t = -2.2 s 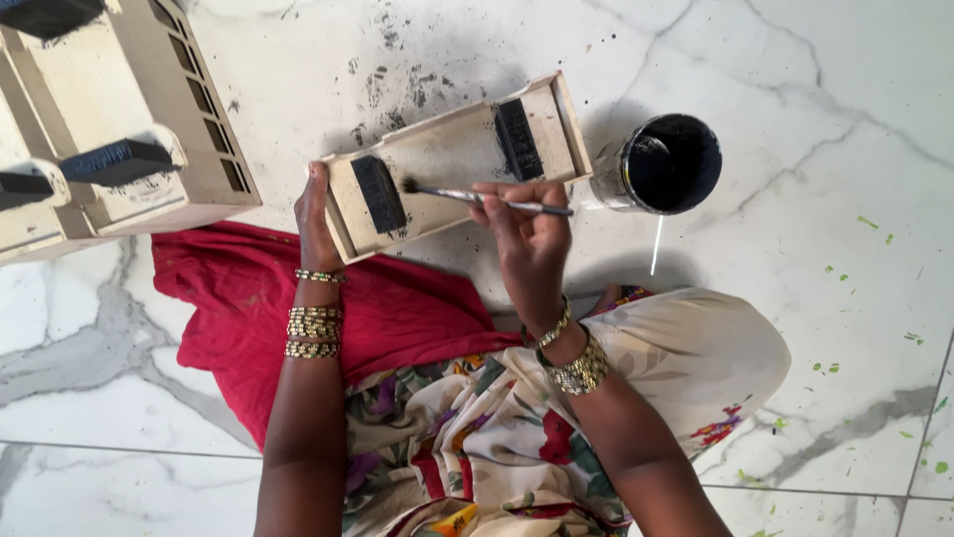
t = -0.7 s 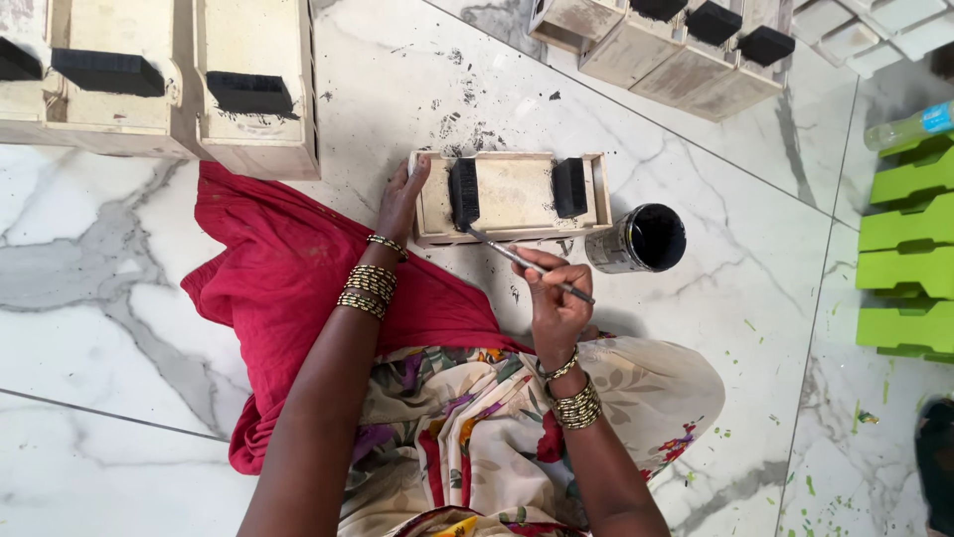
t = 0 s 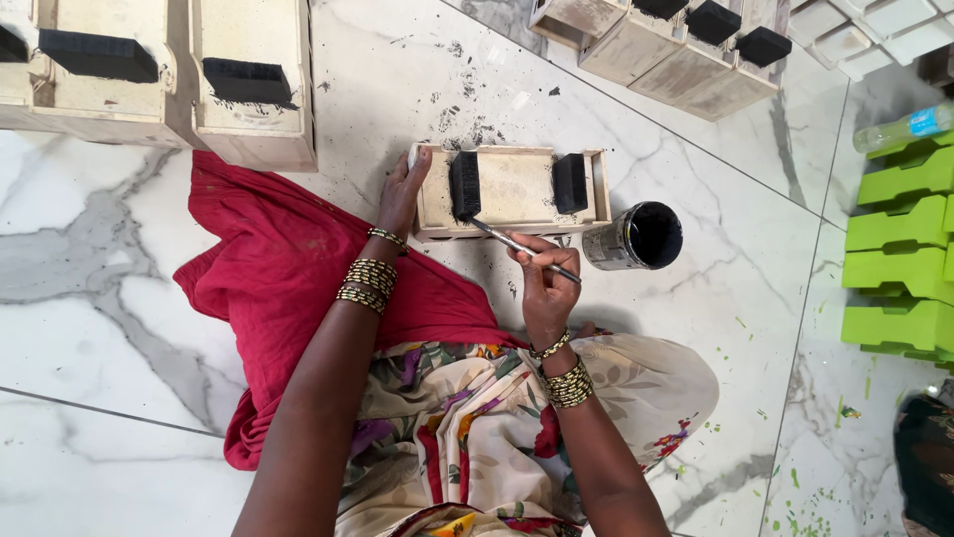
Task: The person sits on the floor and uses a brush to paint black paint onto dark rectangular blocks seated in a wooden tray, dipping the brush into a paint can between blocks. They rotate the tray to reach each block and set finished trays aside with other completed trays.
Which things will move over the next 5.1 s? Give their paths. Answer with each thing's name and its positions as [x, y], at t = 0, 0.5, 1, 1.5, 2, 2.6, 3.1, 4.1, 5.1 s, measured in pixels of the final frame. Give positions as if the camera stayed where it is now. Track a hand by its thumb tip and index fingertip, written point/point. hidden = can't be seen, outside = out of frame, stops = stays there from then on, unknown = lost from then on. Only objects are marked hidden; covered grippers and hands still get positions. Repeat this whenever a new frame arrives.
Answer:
paintbrush: [522, 249] [519, 251] [539, 257] [497, 241] [432, 233] [495, 225] [551, 235] [550, 238] [544, 229]
wooden tray with two black blocks: [511, 189] [510, 189] [512, 189] [514, 188] [517, 189] [516, 188] [514, 190] [506, 194] [477, 199]
left hand: [427, 150]/[408, 152] [427, 149]/[408, 151] [428, 150]/[407, 154] [410, 146]/[428, 151] [376, 139]/[435, 148] [381, 141]/[431, 151] [389, 142]/[431, 149] [412, 158]/[421, 154] [376, 162]/[394, 163]
right hand: [525, 251]/[540, 256] [520, 251]/[532, 255] [540, 260]/[554, 265] [498, 262]/[503, 263] [433, 255]/[427, 247] [502, 257]/[494, 255] [552, 239]/[552, 247] [561, 237]/[566, 239] [544, 227]/[551, 229]

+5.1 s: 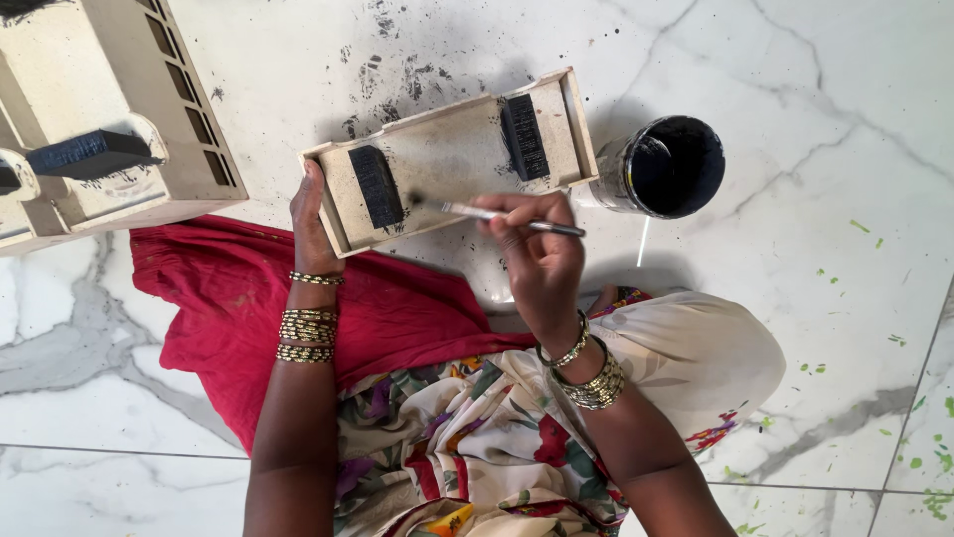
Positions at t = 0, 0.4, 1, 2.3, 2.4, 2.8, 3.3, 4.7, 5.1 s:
paintbrush: [496, 216] [468, 210] [543, 206] [559, 174] [563, 172] [563, 175] [577, 169] [593, 149] [617, 152]
wooden tray with two black blocks: [447, 161] [449, 161] [453, 162] [209, 90] [215, 108] [180, 112] [128, 15] [146, 29] [146, 29]
left hand: [305, 165]/[337, 149] [305, 166]/[338, 149] [326, 158]/[348, 142] [276, 158]/[277, 155] [284, 162]/[286, 161] [234, 159]/[231, 186] [171, 72]/[202, 170] outside outside
right hand: [496, 213]/[507, 213] [468, 208]/[480, 207] [560, 209]/[579, 203] [575, 172]/[593, 169] [581, 173]/[598, 170] [581, 174]/[597, 174] [599, 173]/[616, 169] [628, 156]/[634, 152] [650, 158]/[661, 153]

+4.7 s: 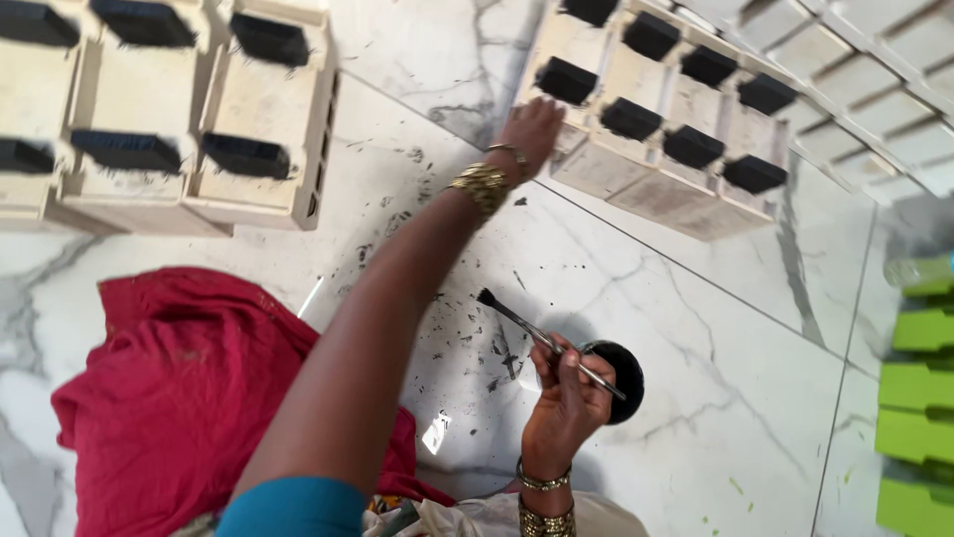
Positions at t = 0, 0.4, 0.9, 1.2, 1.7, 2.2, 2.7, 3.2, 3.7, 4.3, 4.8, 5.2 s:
paintbrush: [550, 343] [569, 352] [594, 346] [595, 345] [585, 362] [549, 334] [556, 322] [568, 366] [532, 382] [484, 362] [535, 391] [551, 383]
wooden tray with two black blocks: [568, 63] [538, 96] [461, 253] [441, 289] [427, 286] [405, 294] [395, 318] [405, 316] [400, 320] stops
left hand: [553, 133]/[565, 101] [526, 165]/[525, 157] [428, 311]/[434, 302] [411, 307]/[391, 262] [445, 330]/[356, 241] [368, 292]/[365, 265] [355, 281]/[360, 261] [357, 274]/[355, 253] [365, 271]/[357, 251] [370, 273]/[364, 255] [358, 276]/[360, 255] [355, 278]/[360, 255]
right hand: [575, 358]/[580, 357] [592, 366]/[601, 365] [616, 362]/[628, 365] [615, 357]/[630, 361] [609, 375]/[622, 380] [557, 340]/[578, 346] [551, 317]/[564, 320] [553, 350]/[562, 355] [533, 388]/[530, 398] [482, 386]/[466, 384] [532, 397]/[537, 402] [547, 384]/[559, 392]

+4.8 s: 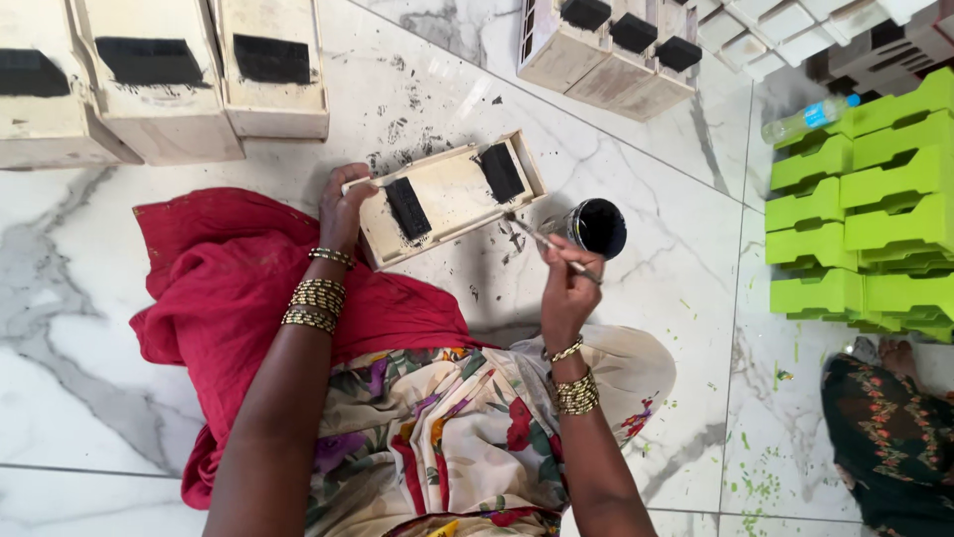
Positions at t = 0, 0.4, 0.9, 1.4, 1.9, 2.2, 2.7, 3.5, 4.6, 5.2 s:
paintbrush: [552, 246] [563, 237] [557, 237] [558, 227] [581, 227] [573, 230] [579, 232] [501, 238] [406, 238] [496, 254]
left hand: [372, 184]/[366, 166] [369, 186]/[366, 166] [368, 189]/[365, 168] [367, 189]/[365, 169] [365, 192]/[365, 167] [366, 192]/[365, 167] [368, 192]/[367, 168] [377, 176]/[372, 164] [316, 153]/[370, 157] [372, 191]/[344, 188]
right hand: [549, 252]/[555, 253] [559, 239]/[570, 242] [564, 236]/[577, 240] [569, 230]/[581, 233] [579, 229]/[589, 233] [576, 233]/[587, 237] [589, 234]/[598, 239] [506, 245]/[518, 245] [419, 277]/[401, 268] [508, 253]/[509, 254]

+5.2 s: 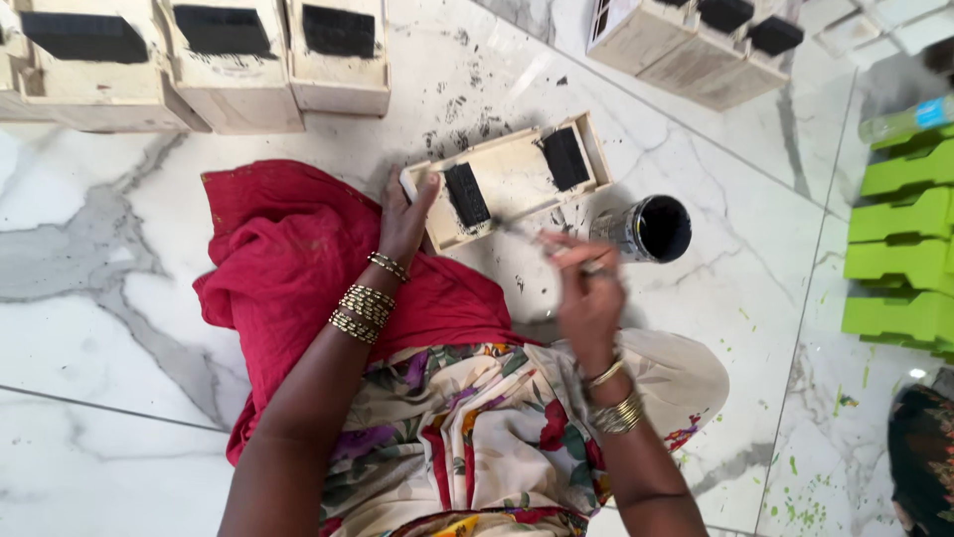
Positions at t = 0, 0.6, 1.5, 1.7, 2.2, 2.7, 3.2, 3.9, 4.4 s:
paintbrush: [549, 248] [557, 218] [528, 246] [535, 211] [531, 212] [522, 239] [552, 225] [530, 217] [448, 241]
wooden tray with two black blocks: [507, 179] [485, 213] [479, 215] [479, 214] [479, 213] [474, 215] [493, 210] [512, 204] [522, 204]
left hand: [425, 170]/[398, 165] [399, 166]/[396, 155] [391, 167]/[389, 154] [391, 170]/[390, 154] [389, 165]/[390, 156] [384, 174]/[386, 159] [392, 159]/[410, 163] [420, 150]/[430, 149] [403, 144]/[450, 153]
right hand: [561, 248]/[562, 250] [563, 227]/[577, 233] [529, 244]/[539, 250] [539, 219]/[548, 226] [532, 216]/[540, 220] [526, 241]/[536, 244] [553, 228]/[564, 230] [531, 222]/[536, 230] [435, 280]/[443, 259]

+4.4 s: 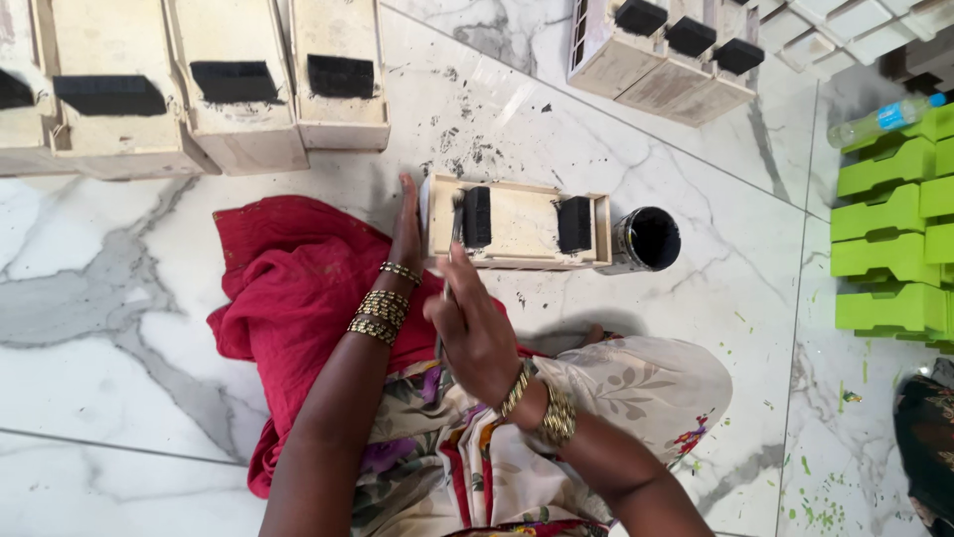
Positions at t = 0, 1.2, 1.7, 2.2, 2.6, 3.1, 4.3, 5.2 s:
paintbrush: [452, 261] [481, 266] [509, 280] [526, 235] [551, 249] [532, 226] [527, 265] [527, 233]
wooden tray with two black blocks: [517, 224] [531, 222] [528, 222] [513, 224] [513, 223] [511, 225] [485, 236] [504, 228]
left hand: [402, 174]/[446, 181] [411, 174]/[460, 178] [413, 174]/[448, 179] [420, 174]/[436, 186] [419, 174]/[433, 182] [421, 181]/[423, 181] [386, 191]/[407, 189] [415, 185]/[427, 194]
right hand: [441, 299]/[449, 279] [473, 309]/[461, 298] [537, 321]/[514, 318] [528, 239]/[529, 251] [536, 250]/[541, 262] [534, 229]/[534, 240] [528, 262]/[542, 271] [524, 237]/[522, 244]

